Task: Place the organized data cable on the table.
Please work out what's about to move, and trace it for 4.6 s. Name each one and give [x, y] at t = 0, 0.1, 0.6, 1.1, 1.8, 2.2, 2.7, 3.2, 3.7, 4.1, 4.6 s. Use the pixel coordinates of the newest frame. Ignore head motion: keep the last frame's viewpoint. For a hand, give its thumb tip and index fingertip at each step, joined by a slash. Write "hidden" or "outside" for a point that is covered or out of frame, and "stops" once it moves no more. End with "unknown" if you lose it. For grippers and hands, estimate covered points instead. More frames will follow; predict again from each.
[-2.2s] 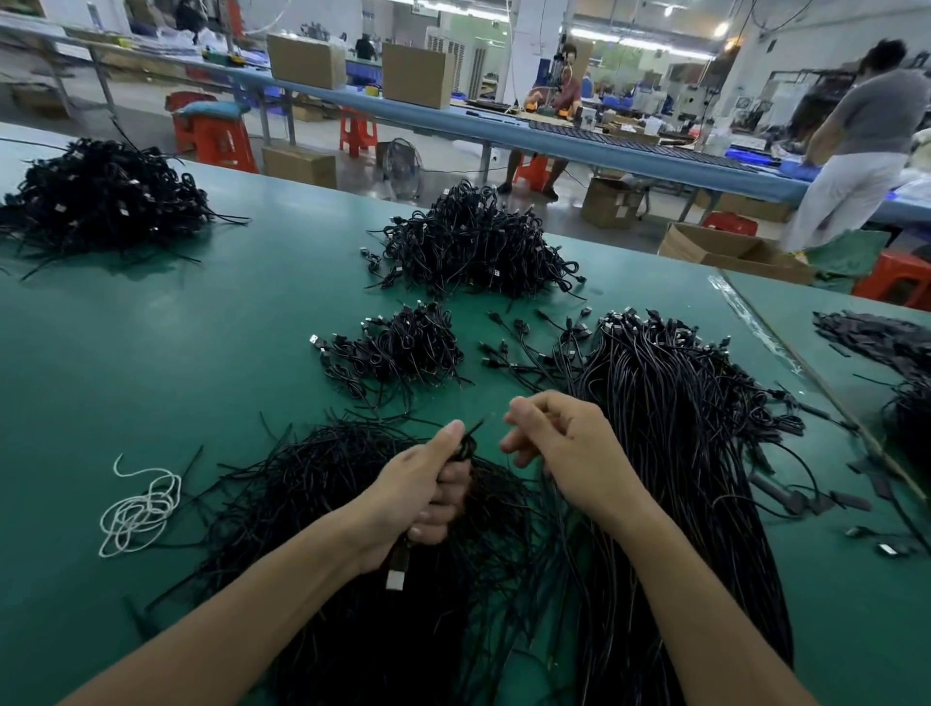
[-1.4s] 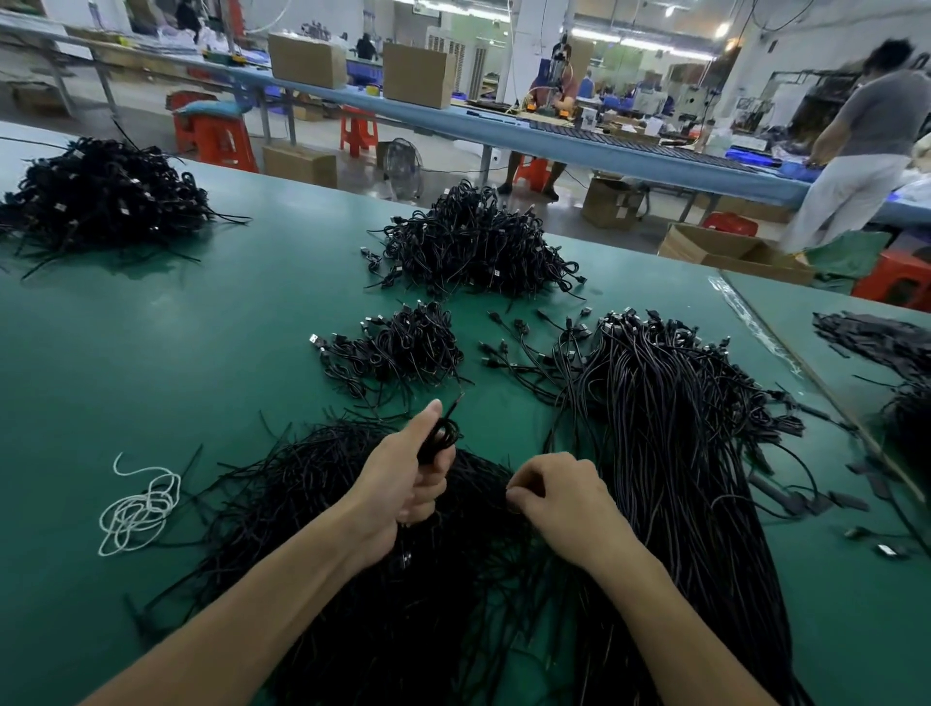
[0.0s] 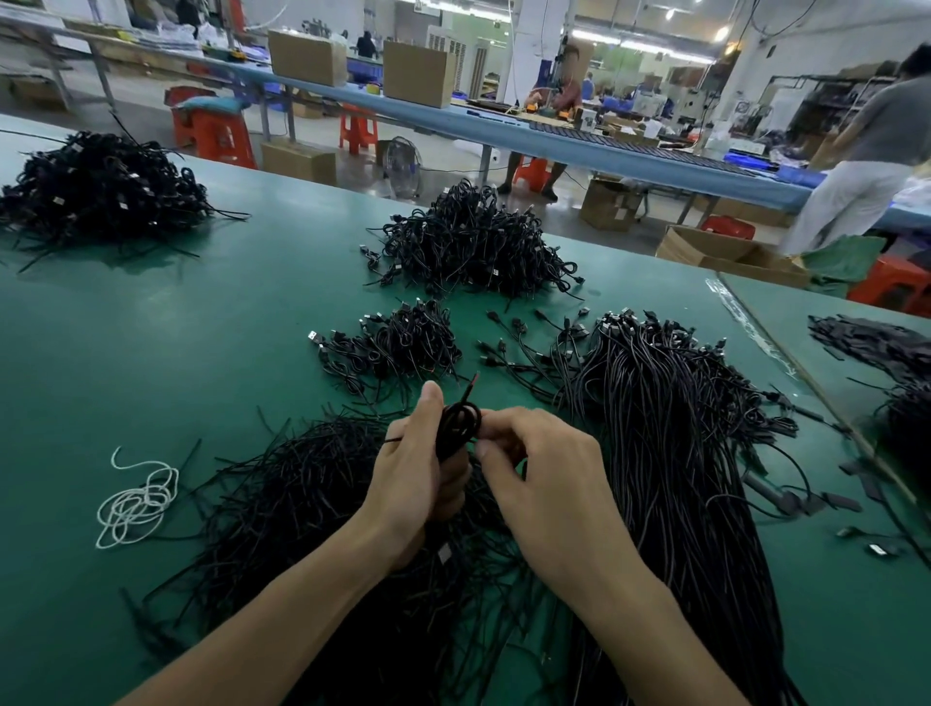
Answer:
black USB data cable: [455, 434] [456, 434] [417, 550] [412, 571] [423, 554] [512, 423] [502, 421] [512, 438] [498, 420] [468, 437] [516, 447]
black twist tie: [407, 438] [405, 440] [433, 465] hidden hidden hidden hidden hidden hidden hidden hidden
left hand: [435, 380]/[478, 453] [428, 378]/[498, 421] [472, 480]/[464, 505] [479, 581]/[469, 541] [491, 523]/[490, 508] [506, 444]/[481, 409] [470, 413]/[507, 400] [507, 454]/[488, 430] [508, 440]/[487, 445] [450, 385]/[488, 399] [521, 484]/[514, 470]
right hand: [479, 438]/[461, 431] [478, 441]/[469, 442] [472, 500]/[459, 497] [454, 505]/[460, 515] [473, 482]/[480, 484] [522, 421]/[548, 442] [506, 427]/[539, 450] [525, 426]/[568, 449] [509, 418]/[548, 451] [475, 461]/[524, 464] [530, 437]/[568, 449]

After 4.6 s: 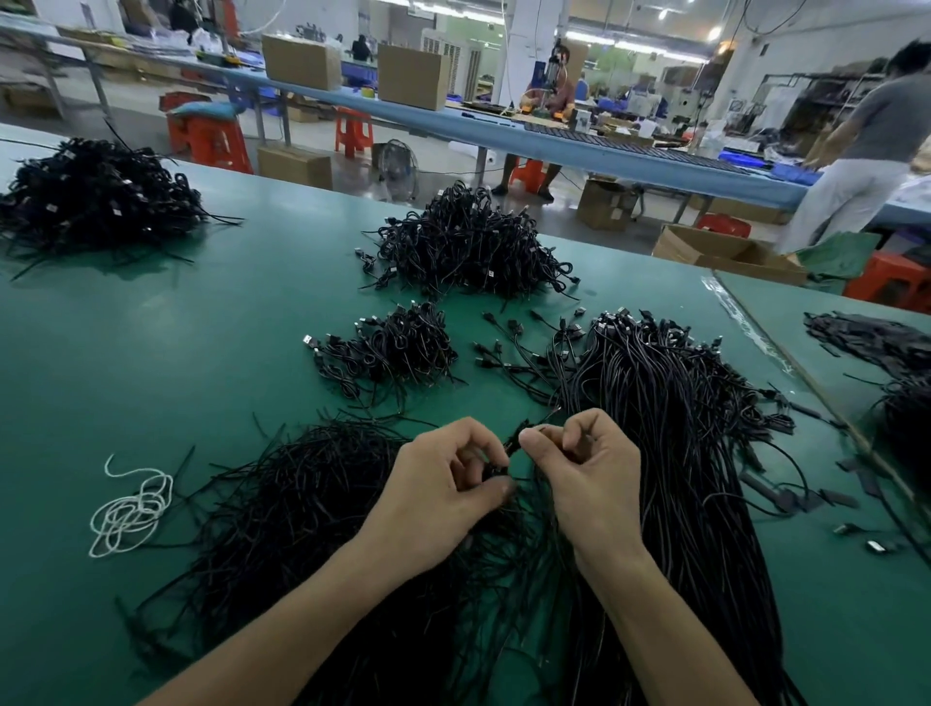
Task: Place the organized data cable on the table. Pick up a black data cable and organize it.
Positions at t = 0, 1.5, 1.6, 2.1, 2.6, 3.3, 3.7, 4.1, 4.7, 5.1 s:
black USB data cable: [509, 448] [373, 347] [368, 332] hidden hidden hidden hidden hidden hidden hidden
black USB data cable: hidden hidden hidden [517, 398] [516, 407] [496, 431] [488, 434] [472, 431] [474, 478] [452, 414]
left hand: [515, 485]/[507, 471] [384, 355]/[388, 359] [371, 344]/[375, 356] [484, 412]/[511, 351] [473, 392]/[448, 400] [500, 397]/[477, 463] [482, 388]/[503, 416] [490, 379]/[477, 445] [505, 408]/[517, 483] [448, 338]/[489, 353]
right hand: [524, 437]/[561, 449] [538, 449]/[556, 456] [541, 447]/[555, 453] [509, 403]/[503, 421] [615, 422]/[617, 454] [526, 413]/[516, 451] [493, 444]/[491, 463] [520, 403]/[507, 436] [498, 407]/[502, 416] [473, 447]/[468, 486]

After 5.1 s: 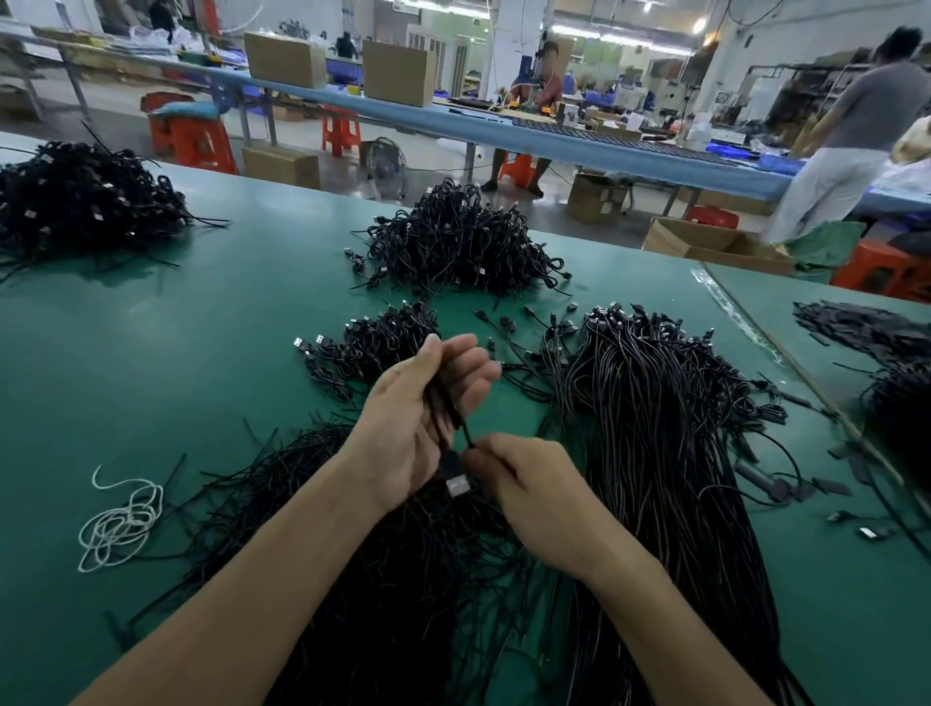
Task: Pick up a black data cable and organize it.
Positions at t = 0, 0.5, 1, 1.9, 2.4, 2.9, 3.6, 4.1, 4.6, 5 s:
black USB data cable: [447, 415] [472, 480] [456, 485] [407, 446] [415, 449] [446, 445] [452, 432] [437, 530] [412, 567] [435, 546]
black twist tie: hidden hidden hidden hidden hidden [521, 408] [409, 423] hidden hidden hidden
left hand: [440, 338]/[482, 353] [507, 414]/[509, 495] [502, 420]/[478, 482] [408, 387]/[415, 443] [411, 386]/[425, 448] [443, 418]/[474, 449] [430, 376]/[500, 408] [470, 408]/[470, 478] [519, 556]/[500, 529] [488, 575]/[485, 552]
right hand: [469, 448]/[465, 488] [496, 445]/[515, 453] [494, 447]/[506, 449] [490, 490]/[499, 501] [493, 489]/[497, 486] [542, 419]/[528, 421] [484, 430]/[476, 433] [480, 485]/[468, 481] [467, 490]/[468, 498] [455, 516]/[450, 488]

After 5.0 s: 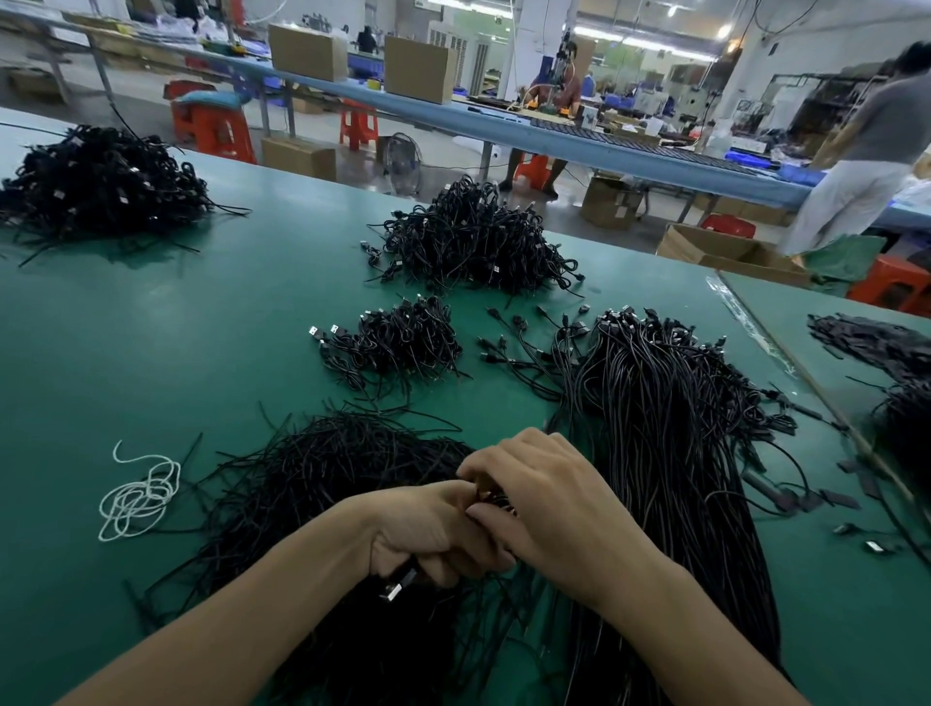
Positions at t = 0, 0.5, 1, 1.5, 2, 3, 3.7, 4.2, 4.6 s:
black USB data cable: [444, 536] [428, 554] [521, 422] [507, 436] [531, 420] [510, 420] [461, 428] [372, 329] hidden
left hand: [494, 567]/[492, 544] [507, 551]/[506, 529] [514, 445]/[522, 419] [470, 420]/[497, 401] [520, 471]/[527, 450] [509, 415]/[543, 480] [479, 450]/[476, 452] [389, 349]/[377, 339] [511, 418]/[526, 357]
right hand: [465, 507]/[461, 479] [480, 502]/[485, 490] [524, 426]/[513, 443] [509, 450]/[498, 473] [541, 413]/[538, 417] [519, 425]/[511, 425] [483, 450]/[478, 466] [584, 451]/[596, 447] [505, 393]/[495, 404]

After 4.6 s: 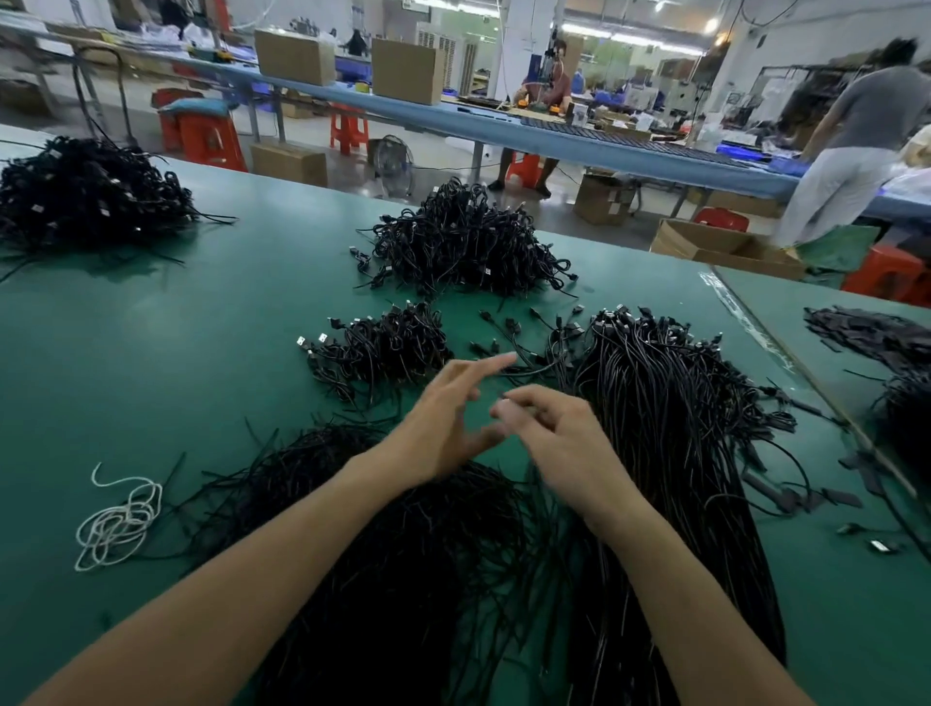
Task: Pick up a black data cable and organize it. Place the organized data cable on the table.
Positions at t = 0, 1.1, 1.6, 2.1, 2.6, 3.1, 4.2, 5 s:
black USB data cable: [509, 408] [525, 416] [478, 452] [467, 436] [503, 458] [439, 419] [460, 491] [391, 423]
left hand: [503, 426]/[516, 363] [492, 418]/[444, 474] [479, 393]/[510, 402] [491, 375]/[502, 431] [511, 414]/[515, 471] [450, 349]/[477, 379] [479, 433]/[490, 470] [401, 378]/[388, 443]
right hand: [495, 402]/[485, 413] [591, 387]/[572, 416] [490, 464]/[506, 505] [515, 414]/[502, 470] [500, 462]/[517, 484] [489, 429]/[473, 457] [475, 453]/[485, 462] [460, 498]/[467, 494]

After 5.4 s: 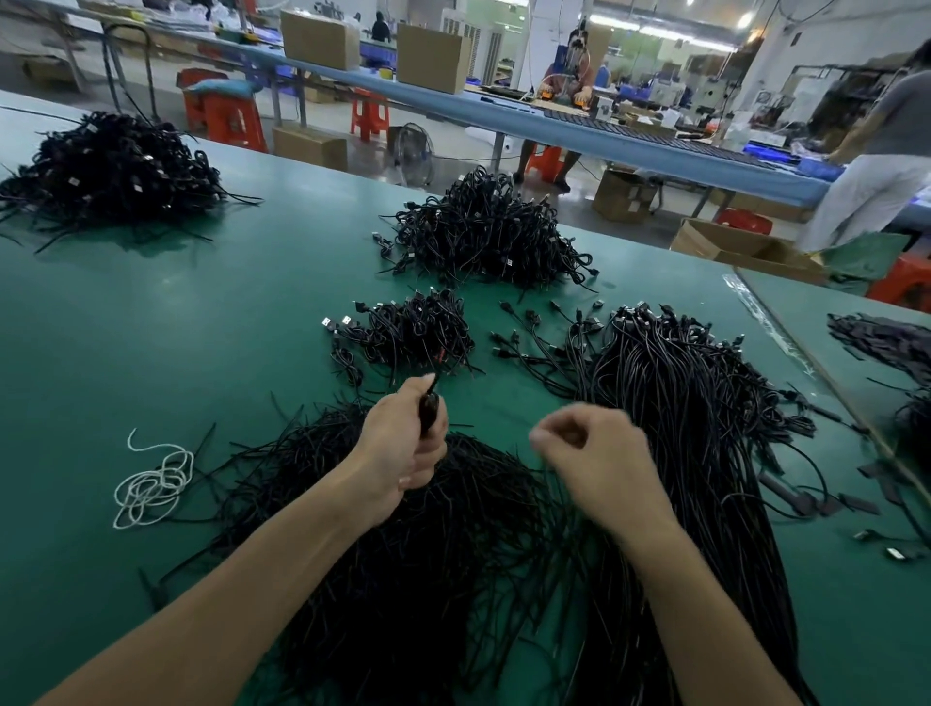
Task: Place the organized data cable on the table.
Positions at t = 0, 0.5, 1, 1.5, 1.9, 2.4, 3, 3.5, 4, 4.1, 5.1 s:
black USB data cable: [428, 413] [461, 423] [469, 417] [472, 480] [485, 499] [473, 523] [497, 438] [527, 433] [501, 435] [503, 433] [493, 437]
black twist tie: hidden [420, 400] [426, 400] [482, 456] hidden hidden hidden hidden hidden hidden hidden
left hand: [431, 378]/[435, 433] [450, 357]/[512, 397] [456, 358]/[494, 434] [520, 413]/[494, 483] [512, 546]/[524, 517] [526, 487]/[537, 486] [499, 419]/[505, 408] [534, 458]/[519, 441] [493, 416]/[524, 409] [480, 416]/[526, 408] [503, 410]/[522, 463]
right hand: [530, 431]/[531, 439] [481, 437]/[459, 424] [488, 472]/[481, 460] [493, 466]/[502, 477] [488, 478]/[489, 465] [506, 453]/[508, 459] [501, 443]/[502, 458] [526, 424]/[523, 444] [500, 449]/[497, 469] [506, 450]/[505, 468] [496, 443]/[488, 443]

